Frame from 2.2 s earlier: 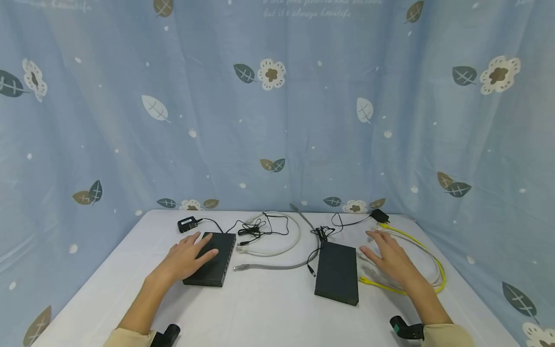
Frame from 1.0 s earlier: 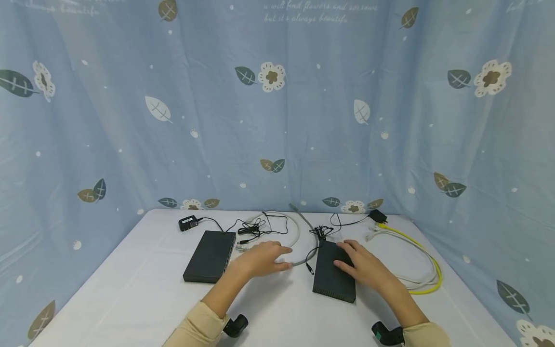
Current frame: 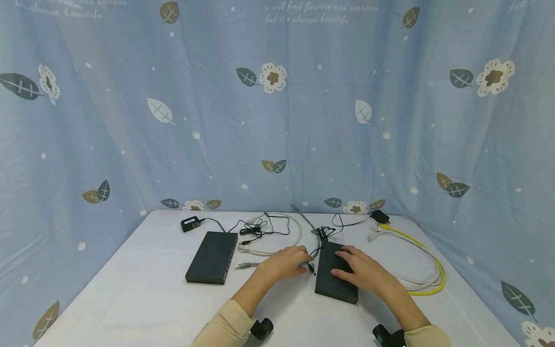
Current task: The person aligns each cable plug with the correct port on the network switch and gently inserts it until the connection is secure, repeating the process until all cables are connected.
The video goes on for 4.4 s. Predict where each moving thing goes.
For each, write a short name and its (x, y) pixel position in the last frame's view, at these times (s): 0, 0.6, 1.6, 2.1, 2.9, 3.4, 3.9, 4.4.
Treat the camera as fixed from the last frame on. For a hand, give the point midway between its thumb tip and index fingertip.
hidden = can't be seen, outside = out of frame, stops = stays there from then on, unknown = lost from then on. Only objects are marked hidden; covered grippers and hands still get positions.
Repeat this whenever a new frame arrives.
left hand: (308, 270) (311, 273) (308, 275) (308, 273) (310, 275) (312, 279) stops
right hand: (333, 265) (333, 267) (332, 276) stops

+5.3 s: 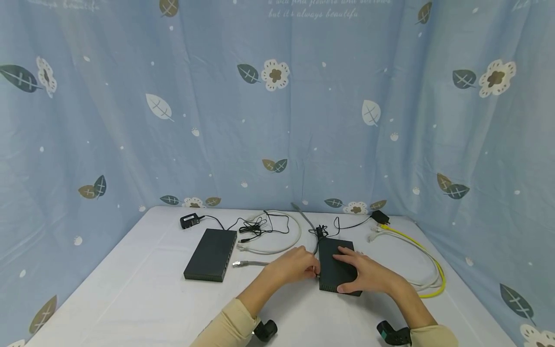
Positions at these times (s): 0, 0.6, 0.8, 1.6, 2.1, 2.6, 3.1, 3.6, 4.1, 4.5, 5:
left hand: (314, 278) (310, 279) (310, 277) (311, 277) (312, 278) (311, 276) (310, 274) (316, 274) (321, 280) stops

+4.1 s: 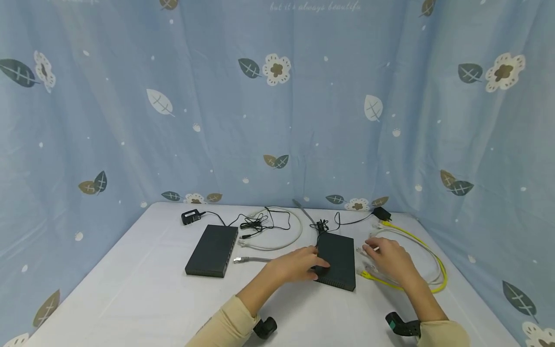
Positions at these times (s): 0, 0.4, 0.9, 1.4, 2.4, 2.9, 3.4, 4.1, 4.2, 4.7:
left hand: (322, 277) (322, 277) (326, 279) (346, 276) (341, 274) (336, 272) stops
right hand: (365, 249) (369, 255) (370, 261) (370, 261) (376, 262) (375, 260) (375, 261) (372, 266) stops

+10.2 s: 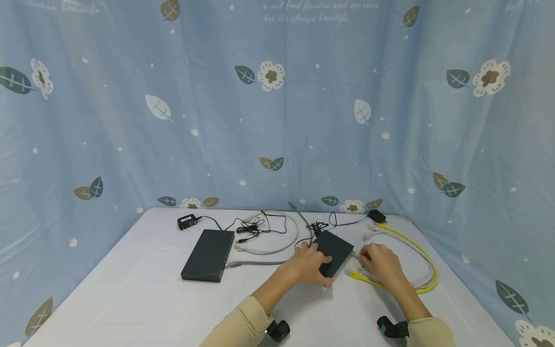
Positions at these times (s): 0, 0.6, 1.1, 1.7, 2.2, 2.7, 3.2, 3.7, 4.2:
right hand: (360, 262) (360, 262) (361, 261) (367, 265) (371, 279) (371, 276) (367, 263) (365, 261) (363, 266)

